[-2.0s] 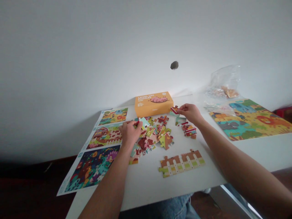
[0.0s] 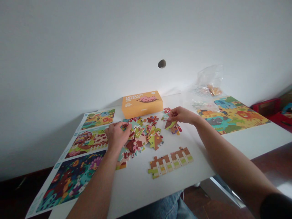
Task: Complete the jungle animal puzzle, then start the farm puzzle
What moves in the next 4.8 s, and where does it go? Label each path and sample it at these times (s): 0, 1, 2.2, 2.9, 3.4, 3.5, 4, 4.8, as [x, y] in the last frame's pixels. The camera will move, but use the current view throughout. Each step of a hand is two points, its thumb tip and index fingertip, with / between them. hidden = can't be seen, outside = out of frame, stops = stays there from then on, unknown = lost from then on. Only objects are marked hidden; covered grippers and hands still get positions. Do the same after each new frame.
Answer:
green and brown puzzle piece: [171, 124] [147, 133] [141, 171] [141, 172] [143, 167] [143, 166] [142, 168] [144, 168]
left hand: [130, 125]/[128, 125] [148, 139]/[150, 132] [144, 180]/[148, 169] [141, 182]/[145, 169] [154, 185]/[154, 168] [153, 186]/[152, 167] [154, 191]/[151, 168] [145, 197]/[140, 170]
right hand: [168, 121]/[171, 121] [149, 134]/[145, 126] [163, 201]/[157, 168] [162, 200]/[155, 168] [162, 199]/[156, 168] [162, 199]/[156, 167] [167, 189]/[157, 168] [190, 176]/[186, 154]

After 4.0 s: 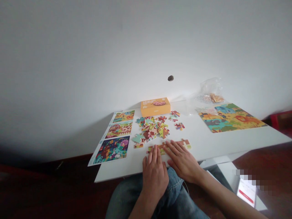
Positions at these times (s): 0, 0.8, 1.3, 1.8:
left hand: [161, 161]/[160, 148] [155, 166]/[152, 148] [145, 140]/[140, 135] [147, 135]/[145, 130]
right hand: [170, 161]/[164, 147] [187, 156]/[185, 141] [172, 136]/[168, 130] [162, 126]/[160, 125]

